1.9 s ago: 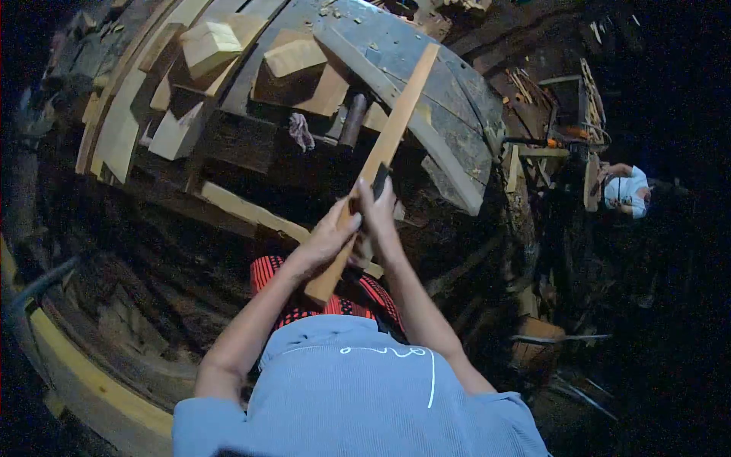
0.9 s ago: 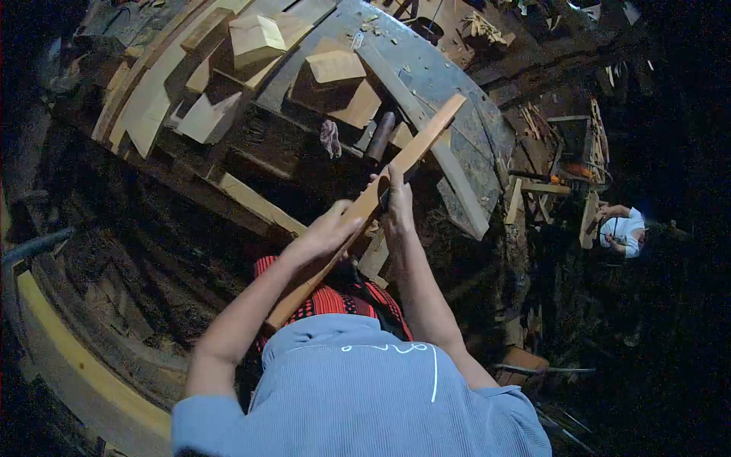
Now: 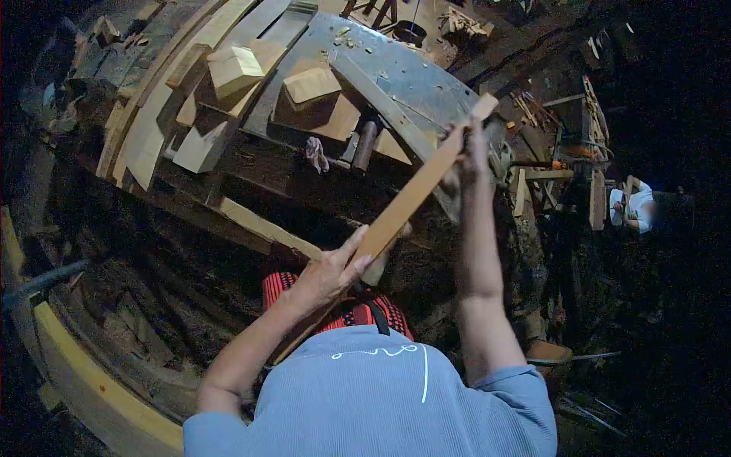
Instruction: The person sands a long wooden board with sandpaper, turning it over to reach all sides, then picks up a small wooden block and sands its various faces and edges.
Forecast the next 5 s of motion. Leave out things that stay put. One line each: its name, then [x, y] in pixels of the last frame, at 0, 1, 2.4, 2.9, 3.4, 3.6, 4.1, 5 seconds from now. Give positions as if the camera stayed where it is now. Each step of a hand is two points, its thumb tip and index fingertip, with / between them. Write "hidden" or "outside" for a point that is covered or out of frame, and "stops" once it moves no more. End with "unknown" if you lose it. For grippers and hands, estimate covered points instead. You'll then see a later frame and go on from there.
long orange-brown wooden slat: [388, 225] [376, 202] [408, 222] [386, 234] [385, 233] [372, 245] [369, 236] [361, 231]
dark sandpaper sheet: [463, 139] [445, 156] [432, 179] [524, 139] [403, 214] [389, 230] [414, 199] [439, 167]
left hand: [366, 260]/[359, 225] [356, 222]/[358, 199] [402, 228]/[401, 217] [365, 261]/[365, 246] [358, 258]/[356, 240] [354, 267]/[352, 248] [342, 266]/[340, 245] [332, 262]/[329, 239]
right hand: [471, 114]/[452, 125] [431, 149]/[450, 146] [476, 161]/[448, 159] [529, 149]/[520, 134] [419, 216]/[392, 198] [410, 226]/[383, 214] [428, 209]/[409, 182] [441, 179]/[433, 143]

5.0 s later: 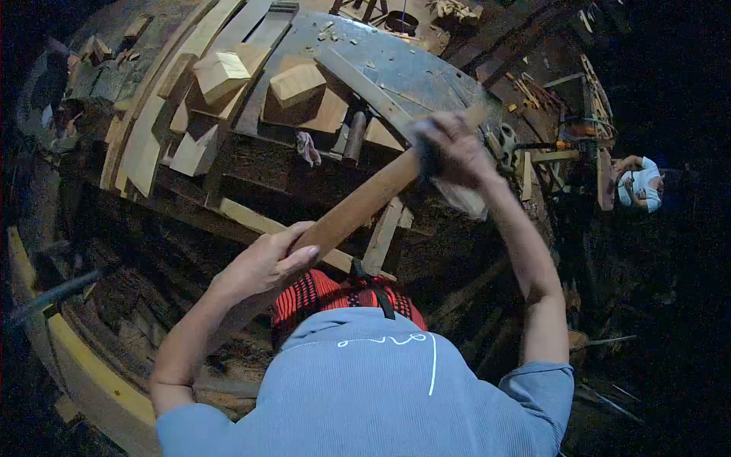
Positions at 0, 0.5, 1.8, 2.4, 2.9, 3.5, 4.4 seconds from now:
long orange-brown wooden slat: [346, 218] [312, 200] [381, 129] [383, 133] [370, 151] [361, 185] [364, 188]
dark sandpaper sheet: [427, 150] [416, 175] [399, 132] [393, 119] [392, 119] [425, 102] [420, 139]
left hand: [317, 251]/[316, 229] [277, 227]/[264, 201] [370, 177]/[365, 186] [365, 194]/[360, 189] [352, 211]/[340, 199] [328, 248]/[316, 237] [327, 249]/[315, 220]
right hand: [431, 162]/[417, 125] [420, 203]/[402, 140] [407, 104]/[374, 117] [375, 119]/[403, 109] [375, 114]/[398, 116] [425, 79]/[422, 93] [417, 137]/[391, 139]

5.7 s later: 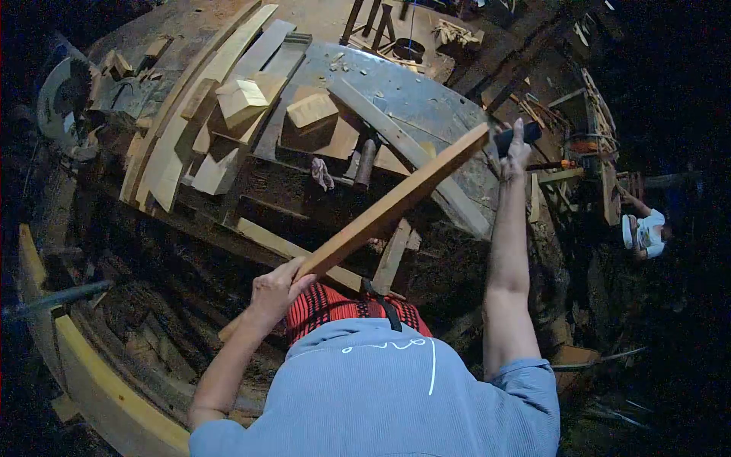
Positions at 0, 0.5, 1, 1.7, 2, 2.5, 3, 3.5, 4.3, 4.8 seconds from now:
long orange-brown wooden slat: [365, 225] [349, 228] [314, 232] [200, 92] [205, 88] [207, 94] stops
dark sandpaper sheet: [514, 137] [363, 212] [457, 168] [472, 252] [473, 252] [479, 259] [511, 281] [435, 225] [319, 145] [450, 96]
long pale wooden board: [411, 149] [411, 149] [411, 149] [411, 149] [411, 149] [411, 149] [407, 178] [369, 171] [324, 105] [316, 140]
left hand: [314, 277]/[303, 261] [313, 257]/[300, 240] [276, 266]/[262, 249] [205, 100]/[190, 105] [200, 99]/[191, 91] [431, 193]/[428, 205] [421, 206]/[424, 215] [358, 188]/[357, 182] [303, 123]/[313, 110] [255, 173]/[273, 156]
right hand: [519, 120]/[505, 123] [384, 213]/[364, 194] [459, 170]/[456, 149] [458, 255]/[491, 226] [455, 255]/[491, 228] [463, 259]/[499, 238] [496, 276]/[511, 271] [445, 210]/[436, 206] [307, 123]/[331, 135] [455, 76]/[449, 87]

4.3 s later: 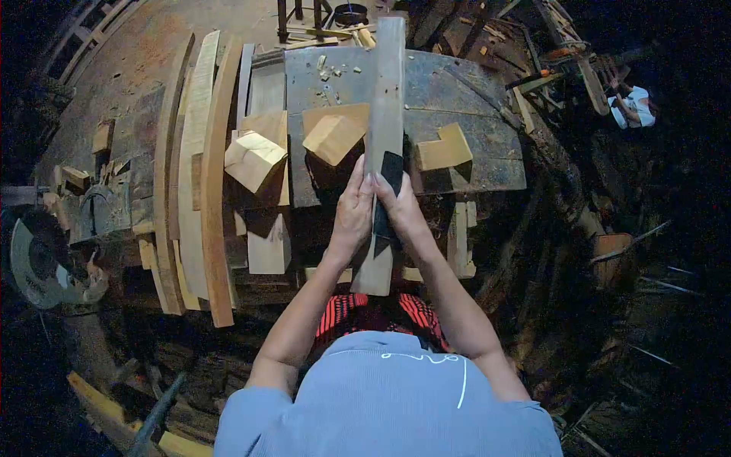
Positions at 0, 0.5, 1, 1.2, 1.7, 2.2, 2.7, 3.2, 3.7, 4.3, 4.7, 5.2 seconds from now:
dark sandpaper sheet: [389, 189] [475, 82] [412, 177] [444, 156] [489, 139] [483, 109] [458, 91] [413, 135] [410, 165] [503, 148] [382, 193] [380, 191]
long pale wooden board: [385, 149] [398, 195] [415, 169] [423, 193] [406, 218] [409, 216] [402, 209] [382, 200] [378, 215] [385, 209] [380, 164] [378, 196]
left hand: [370, 176]/[365, 152] [350, 252]/[353, 223] [385, 204]/[383, 177] [394, 225]/[394, 198] [361, 260]/[368, 242] [392, 263]/[391, 232] [387, 269]/[380, 235] [354, 215]/[382, 226] [339, 225]/[371, 241] [349, 248]/[361, 239] [361, 197]/[369, 186] [356, 219]/[365, 206]
right hand: [376, 176]/[387, 167] [476, 61]/[468, 70] [415, 153]/[406, 159] [447, 139]/[431, 146] [496, 120]/[470, 120] [481, 123]/[463, 123] [429, 122]/[458, 106] [413, 190]/[410, 168] [410, 212]/[398, 194] [504, 147]/[505, 139] [372, 244]/[362, 229] [390, 241]/[374, 230]

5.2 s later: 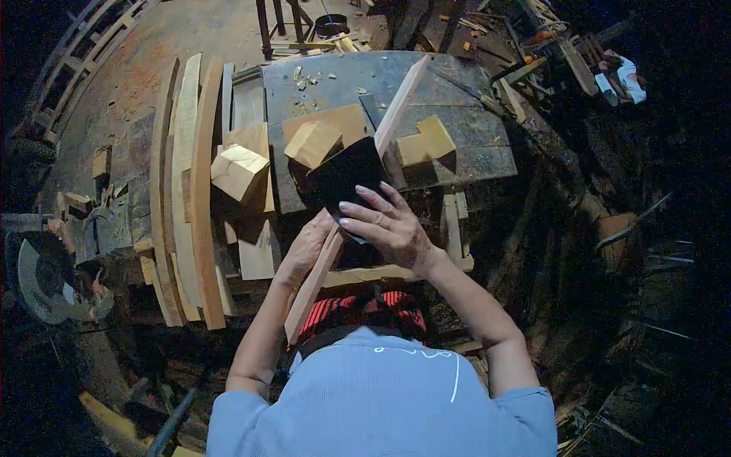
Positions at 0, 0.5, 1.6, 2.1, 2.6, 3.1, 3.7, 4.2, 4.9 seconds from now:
dark sandpaper sheet: [348, 183] [458, 148] [437, 139] [370, 173] [369, 166] [461, 87] [361, 220] [396, 248] [426, 171]
long pale wooden board: [354, 192] [377, 205] [380, 190] [357, 215] [350, 221] [362, 232] [345, 261] [300, 275] [392, 163]
left hand: [332, 214]/[342, 203] [345, 243]/[358, 236] [357, 213]/[374, 208] [327, 219]/[359, 226] [319, 235]/[354, 249] [328, 252]/[345, 247] [346, 263]/[354, 252] [326, 221]/[344, 254] [376, 202]/[360, 196]
right hand: [365, 232]/[345, 221] [475, 139]/[466, 134] [413, 191]/[411, 176] [387, 218]/[372, 208] [394, 205]/[376, 196] [473, 125]/[470, 110] [395, 242]/[372, 235] [398, 256]/[384, 243] [429, 160]/[421, 177]

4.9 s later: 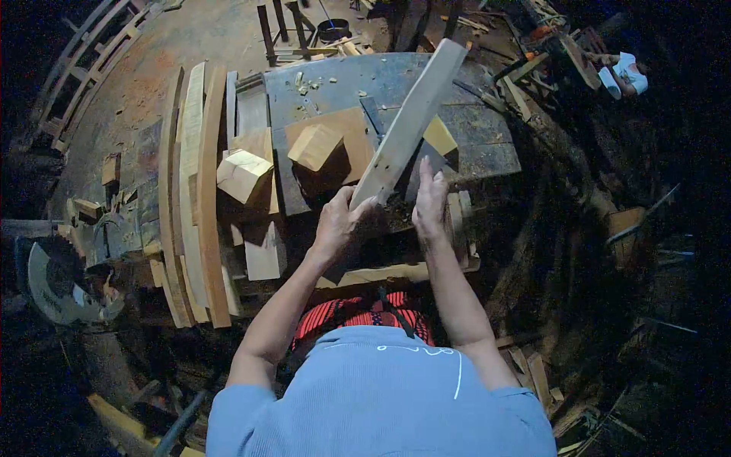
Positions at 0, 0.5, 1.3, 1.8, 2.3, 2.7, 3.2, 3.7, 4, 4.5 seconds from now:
dark sandpaper sheet: [425, 169] [411, 177] [405, 177] [413, 178] [469, 139] [507, 139] [433, 163] [440, 160] [427, 174] [476, 170]
long pale wooden board: [391, 162] [385, 165] [393, 186] [391, 195] [389, 224] [376, 218] [389, 203] [387, 208] [386, 207] [378, 219]
left hand: [375, 201]/[360, 196] [371, 212]/[355, 212] [378, 226]/[358, 222] [366, 239]/[347, 235] [363, 265]/[364, 241] [356, 268]/[360, 230] [365, 254]/[378, 213] [360, 256]/[375, 219] [357, 258]/[376, 220] [344, 262]/[365, 229]
right hand: [427, 158]/[420, 176] [438, 169]/[407, 154] [402, 159]/[404, 166] [412, 157]/[404, 161] [471, 118]/[457, 118] [516, 120]/[498, 117] [430, 145]/[415, 149] [440, 142]/[429, 148] [425, 156]/[417, 158] [478, 149]/[464, 147]

